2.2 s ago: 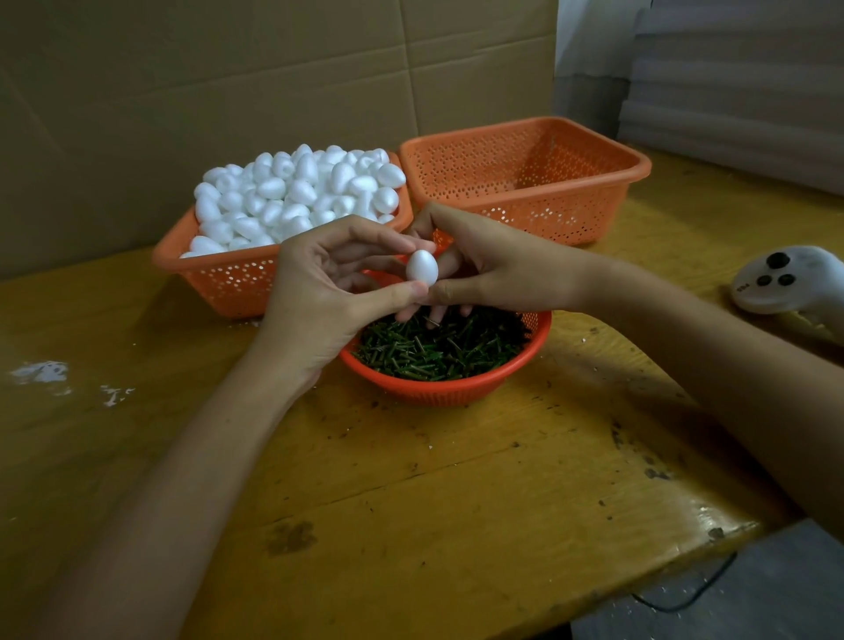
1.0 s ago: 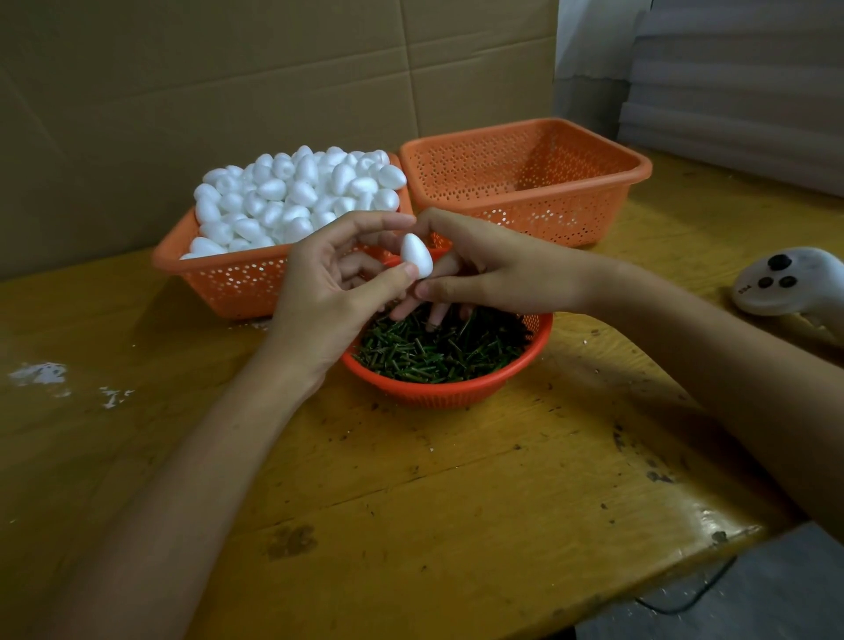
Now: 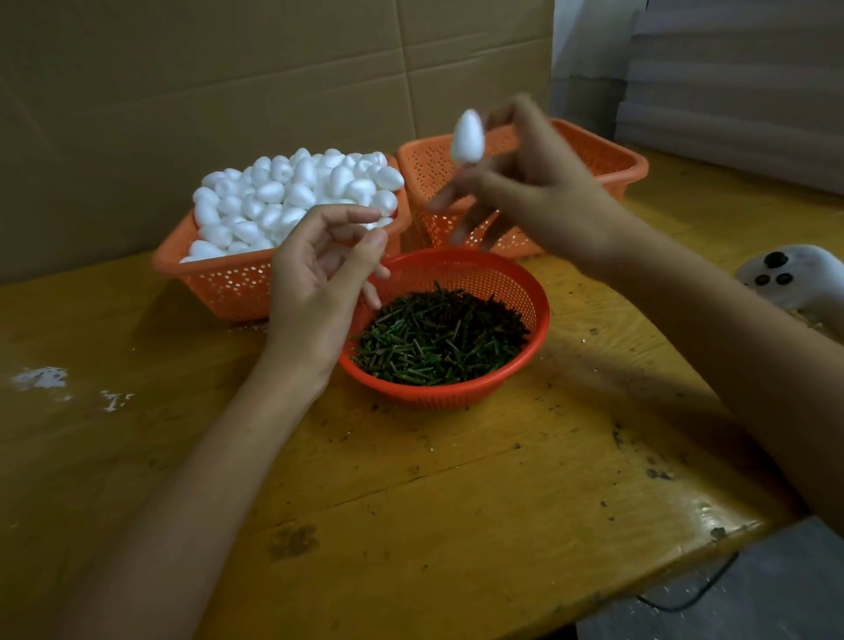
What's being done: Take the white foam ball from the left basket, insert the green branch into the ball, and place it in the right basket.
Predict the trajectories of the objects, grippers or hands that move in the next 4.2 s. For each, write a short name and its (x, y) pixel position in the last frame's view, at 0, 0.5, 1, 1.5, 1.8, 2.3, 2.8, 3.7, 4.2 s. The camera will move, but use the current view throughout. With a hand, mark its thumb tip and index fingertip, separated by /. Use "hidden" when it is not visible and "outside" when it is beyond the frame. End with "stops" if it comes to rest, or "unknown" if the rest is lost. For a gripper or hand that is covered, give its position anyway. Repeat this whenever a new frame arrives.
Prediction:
white foam ball: (468, 139) (555, 135) hidden hidden hidden hidden hidden hidden hidden
white foam ball: hidden hidden hidden hidden hidden hidden hidden (295, 221) (384, 263)
left hand: (376, 234)/(377, 222) (272, 228)/(264, 237) (282, 223)/(279, 255) (282, 224)/(281, 268) (285, 228)/(280, 267) (284, 229)/(283, 257) (284, 230)/(279, 243) (297, 228)/(293, 175) (397, 280)/(376, 204)
right hand: (460, 178)/(479, 149) (556, 143)/(569, 129) (514, 159)/(523, 126) (437, 239)/(437, 208) (436, 242)/(437, 208) (432, 244)/(435, 210) (434, 247)/(435, 210) (432, 254)/(430, 221) (409, 266)/(412, 243)

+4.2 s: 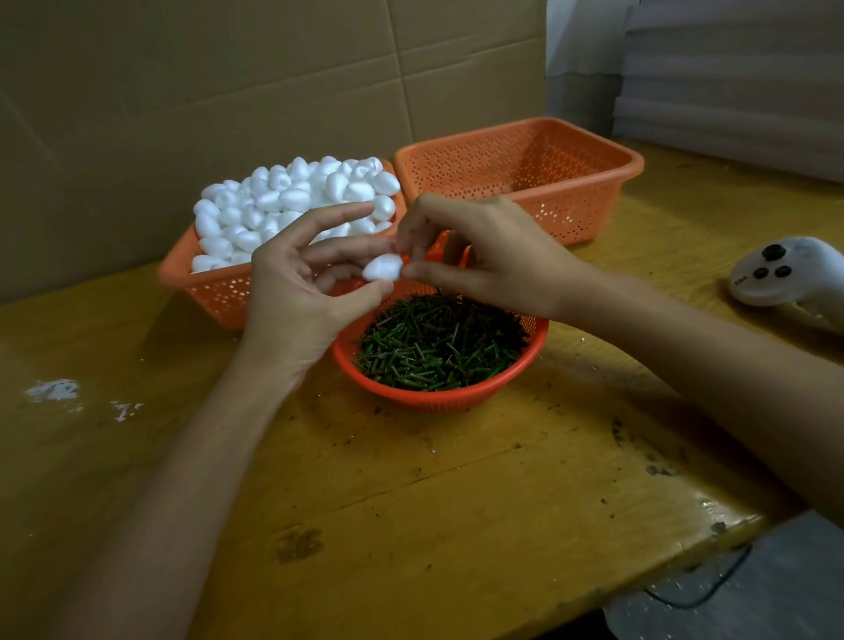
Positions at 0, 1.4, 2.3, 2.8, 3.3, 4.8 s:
left hand: (395, 284)/(373, 211) (391, 265)/(376, 232) (398, 290)/(360, 244) (401, 296)/(358, 254) (405, 296)/(369, 253) (402, 276)/(384, 239)
right hand: (407, 270)/(409, 247) (417, 342)/(422, 336) stops

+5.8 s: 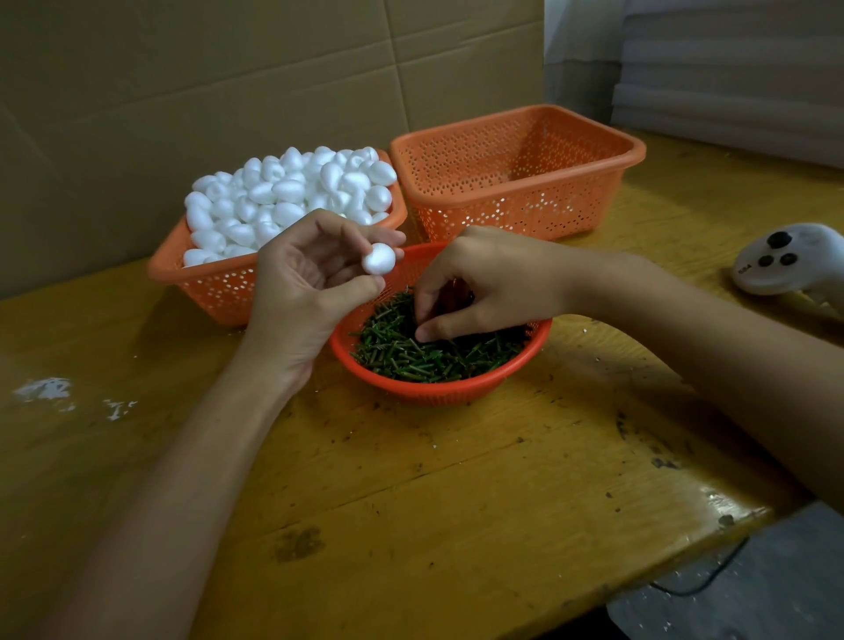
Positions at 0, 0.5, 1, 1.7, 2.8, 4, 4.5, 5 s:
left hand: (386, 284)/(366, 253) (389, 284)/(370, 251) (392, 286)/(377, 251) (399, 289)/(393, 254) (402, 291)/(396, 252) (398, 271)/(391, 231) (392, 265)/(385, 233) (393, 262)/(384, 226)
right hand: (417, 334)/(418, 330) (416, 335)/(419, 329) (417, 333)/(419, 329) (416, 333)/(419, 328) (438, 325)/(413, 330) (438, 320)/(404, 317) stops

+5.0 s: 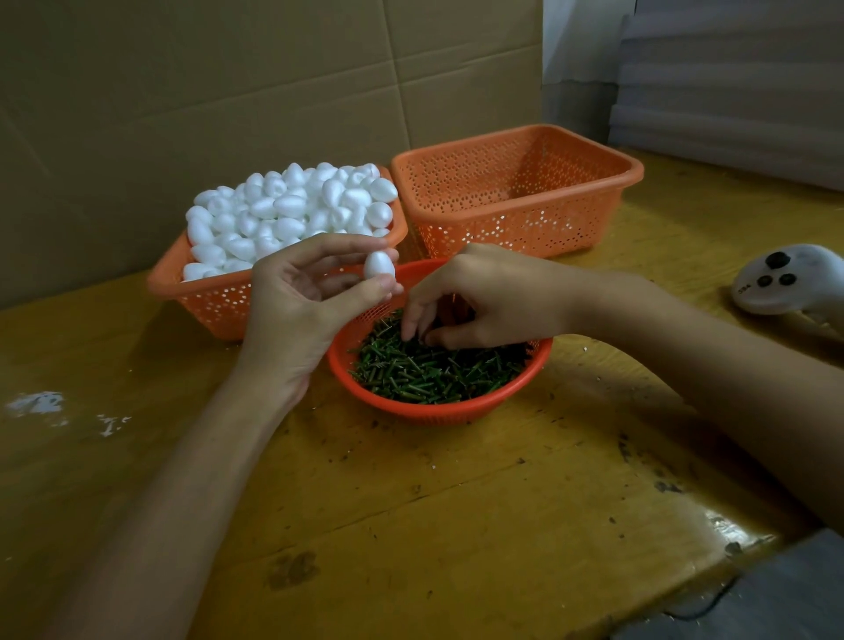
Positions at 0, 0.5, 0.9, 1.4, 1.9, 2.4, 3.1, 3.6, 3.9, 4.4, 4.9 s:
left hand: (393, 279)/(385, 243) (383, 278)/(379, 249) (386, 278)/(379, 249) (391, 282)/(381, 246) (388, 276)/(382, 239) (393, 282)/(384, 245) (383, 274)/(382, 247) (401, 286)/(382, 229) (398, 289)/(376, 241) (400, 299)/(379, 265) (404, 303)/(388, 267)
right hand: (436, 339)/(403, 333) (426, 326)/(401, 319) (424, 329)/(403, 313) (419, 332)/(402, 315) (421, 336)/(408, 318) (419, 332)/(408, 315) (415, 333)/(411, 313) (417, 333)/(408, 320) stops

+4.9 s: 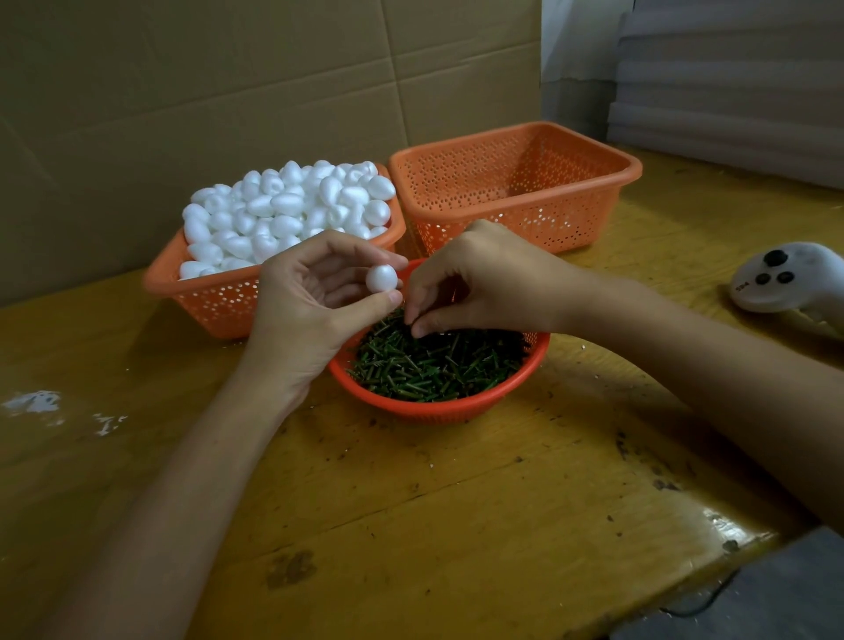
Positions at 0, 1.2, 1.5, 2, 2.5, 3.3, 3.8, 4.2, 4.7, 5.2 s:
white foam ball: (381, 278) (381, 267) (377, 262) (381, 269) (388, 271) (397, 283) (397, 282) (391, 278) stops
short green branch: (410, 327) (403, 285) (399, 277) (404, 278) (411, 282) hidden hidden hidden (411, 293) (411, 292)
left hand: (402, 301)/(386, 265) (396, 282)/(370, 250) (391, 273)/(371, 247) (399, 282)/(376, 253) (407, 286)/(378, 250) (412, 292)/(392, 270) (412, 291)/(393, 274) (404, 287)/(387, 269) (405, 289)/(389, 270) (406, 287)/(391, 261)
right hand: (413, 333)/(408, 320) (408, 292)/(415, 292) (409, 282)/(412, 283) (408, 283)/(415, 280) (416, 294)/(424, 256) (425, 295)/(417, 264) (414, 293)/(413, 254) (403, 289)/(420, 268) (413, 297)/(428, 298) (411, 299)/(419, 300)

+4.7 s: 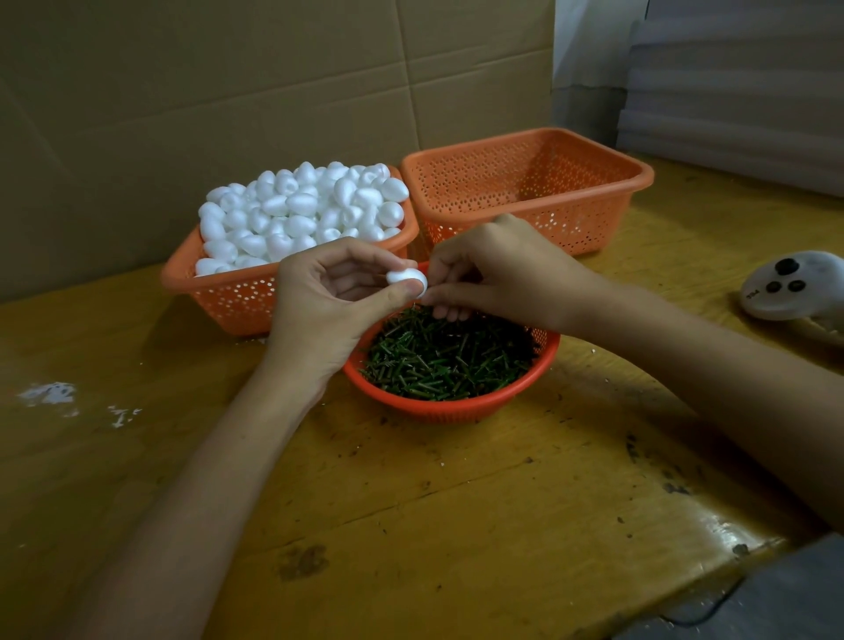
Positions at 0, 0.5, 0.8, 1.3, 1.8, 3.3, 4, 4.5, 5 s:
white foam ball: (407, 280) (406, 277) (409, 264) (411, 267) (413, 268) (404, 256) (464, 179) (501, 185) (502, 189)
short green branch: (423, 294) (423, 293) (426, 280) (427, 284) hidden (428, 261) (483, 187) (517, 188) (518, 192)
left hand: (418, 290)/(403, 270) (419, 288)/(405, 263) (419, 291)/(395, 247) (423, 293)/(401, 248) (422, 289)/(405, 246) (403, 275)/(395, 242) (395, 256)/(381, 227) (307, 222)/(310, 211) (341, 262)/(315, 259)
right hand: (425, 298)/(440, 299) (423, 300)/(431, 301) (418, 292)/(425, 301) (419, 298)/(425, 304) (422, 301)/(426, 307) (431, 265)/(425, 272) (480, 185)/(486, 202) (505, 178)/(526, 203) (500, 179)/(527, 201)

